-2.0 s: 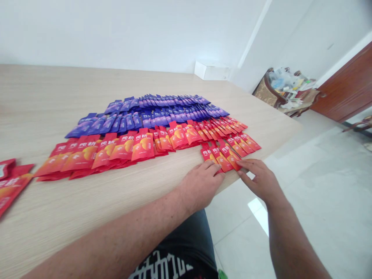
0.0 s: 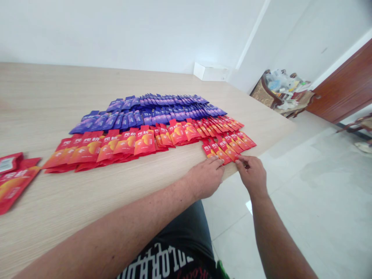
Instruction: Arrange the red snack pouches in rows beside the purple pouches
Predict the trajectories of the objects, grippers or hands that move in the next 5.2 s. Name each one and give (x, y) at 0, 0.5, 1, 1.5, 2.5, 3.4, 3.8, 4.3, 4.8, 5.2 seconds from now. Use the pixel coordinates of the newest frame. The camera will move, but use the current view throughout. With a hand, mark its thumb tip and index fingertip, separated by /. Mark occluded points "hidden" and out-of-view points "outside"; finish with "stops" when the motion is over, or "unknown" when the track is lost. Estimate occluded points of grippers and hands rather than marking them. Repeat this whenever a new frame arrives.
red snack pouch: (16, 186) (16, 186) (16, 186) (16, 186) (50, 230) (146, 196) (149, 196) (168, 185) (194, 164) (197, 160)
red snack pouch: (8, 164) (8, 164) (8, 164) (20, 169) hidden (81, 189) (87, 211) (139, 188) (175, 171) (181, 166)
left hand: (222, 178)/(224, 168) (212, 186)/(217, 176) (57, 219)/(79, 213) outside unknown
right hand: (238, 161)/(239, 157) (239, 163)/(242, 159) (188, 193)/(187, 182) (48, 241)/(21, 232) outside (137, 243)/(128, 230) (143, 239)/(132, 226) (165, 214)/(159, 203) (199, 181)/(192, 174) (203, 178)/(199, 170)

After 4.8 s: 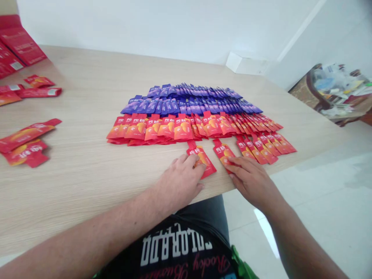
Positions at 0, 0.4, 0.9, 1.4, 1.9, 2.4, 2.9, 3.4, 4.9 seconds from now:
red snack pouch: (226, 157) (228, 154) (227, 152) (229, 154) (232, 157) (234, 154) (235, 155) (239, 153) hidden
red snack pouch: (202, 160) (210, 156) (206, 151) (218, 158) (218, 158) (222, 154) (223, 154) (230, 152) hidden
red snack pouch: (26, 135) (26, 135) (26, 135) (26, 135) (26, 135) (26, 135) (26, 135) (26, 135) (60, 143)
red snack pouch: (27, 153) (27, 153) (27, 153) (27, 153) (27, 153) (27, 153) (27, 153) hidden (63, 166)
left hand: (201, 185)/(203, 171) (217, 181)/(219, 169) (228, 177)/(224, 163) (223, 178)/(227, 164) (224, 179)/(228, 164) (232, 175)/(233, 161) (222, 171)/(226, 167) (234, 169)/(232, 166) (48, 155)/(50, 139)
right hand: (232, 173)/(225, 166) (236, 171)/(232, 163) (234, 169)/(227, 159) (235, 170)/(233, 160) (237, 177)/(234, 167) (239, 169)/(239, 165) (238, 169)/(238, 161) (244, 169)/(243, 162) unknown

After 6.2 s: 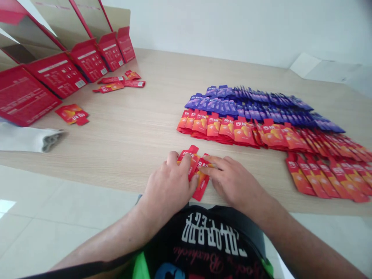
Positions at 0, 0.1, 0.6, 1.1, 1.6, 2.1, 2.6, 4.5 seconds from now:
red snack pouch: (188, 160) (202, 160) (223, 163) (226, 164) (260, 166) (273, 162) (272, 162) hidden
red snack pouch: (202, 178) (213, 169) (236, 168) (240, 168) (274, 172) (287, 170) (287, 170) hidden
left hand: (196, 175)/(189, 159) (215, 181)/(203, 158) (220, 185)/(228, 160) (224, 183)/(232, 172) (260, 186)/(267, 179) (278, 179)/(279, 176) (277, 178)/(278, 175) (139, 91)/(140, 86)
right hand: (212, 175)/(200, 169) (223, 172)/(211, 165) (229, 190)/(231, 166) (246, 189)/(239, 171) (282, 193)/(272, 176) (299, 188)/(288, 172) (298, 187)/(289, 171) unknown

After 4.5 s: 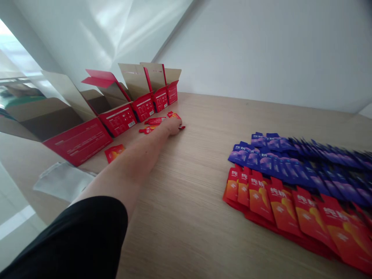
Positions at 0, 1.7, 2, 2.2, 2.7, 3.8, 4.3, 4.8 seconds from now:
red snack pouch: (179, 126) (179, 165) stops
red snack pouch: (174, 115) hidden (184, 120) (187, 125) (198, 149) stops
red snack pouch: (155, 121) (182, 112) (191, 124) (195, 131) (229, 182) outside outside hidden
left hand: (180, 132)/(181, 126) (184, 117)/(182, 113) (188, 129)/(184, 129) unknown

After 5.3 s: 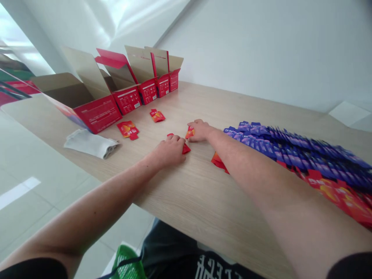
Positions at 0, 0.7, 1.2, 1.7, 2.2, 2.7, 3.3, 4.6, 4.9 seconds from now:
red snack pouch: (182, 145) (181, 147) (181, 148) (178, 148) (175, 148) (189, 157) (274, 222) (281, 222) (282, 221)
red snack pouch: (190, 133) (189, 133) (187, 136) (185, 139) (185, 141) (217, 154) (307, 243) (314, 236) (318, 236)
left hand: (185, 155)/(184, 144) (184, 156)/(182, 138) (183, 157)/(183, 139) (181, 158)/(180, 138) (179, 158)/(177, 138) (191, 172)/(195, 143) (271, 240)/(287, 204) (281, 250)/(292, 208) (282, 249)/(291, 208)
right hand: (190, 139)/(189, 125) (188, 145)/(187, 126) (188, 147)/(183, 130) (187, 151)/(180, 133) (186, 151)/(179, 134) (219, 171)/(201, 140) (321, 271)/(283, 215) (314, 261)/(302, 213) (330, 257)/(317, 210)

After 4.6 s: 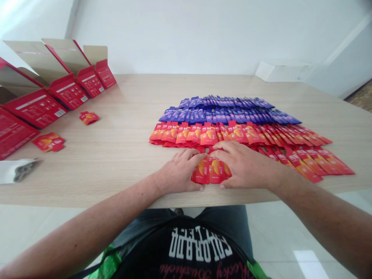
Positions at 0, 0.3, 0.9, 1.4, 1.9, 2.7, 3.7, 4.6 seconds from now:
red snack pouch: (49, 142) (49, 142) (49, 142) (60, 145) (65, 149) (84, 156) (98, 153) (174, 171)
red snack pouch: (89, 118) (89, 118) (89, 118) (85, 121) (102, 126) (118, 156) (147, 152) (191, 172)
red snack pouch: (201, 170) (198, 168) (192, 170) (192, 170) (192, 170) (192, 170) (192, 170) hidden
red snack pouch: (219, 169) (214, 167) (196, 169) (196, 169) (196, 169) (196, 169) (196, 169) hidden
left hand: (201, 189)/(206, 156) (198, 187)/(202, 157) (89, 137)/(79, 122) (54, 154)/(70, 138) (77, 145)/(71, 143) (94, 167)/(92, 142) (106, 163)/(107, 136) (175, 184)/(182, 151)
right hand: (221, 185)/(212, 157) (222, 177)/(215, 150) (141, 143)/(130, 129) (94, 133)/(79, 119) (102, 140)/(104, 133) (119, 168)/(95, 151) (147, 165)/(125, 144) (193, 183)/(178, 159)

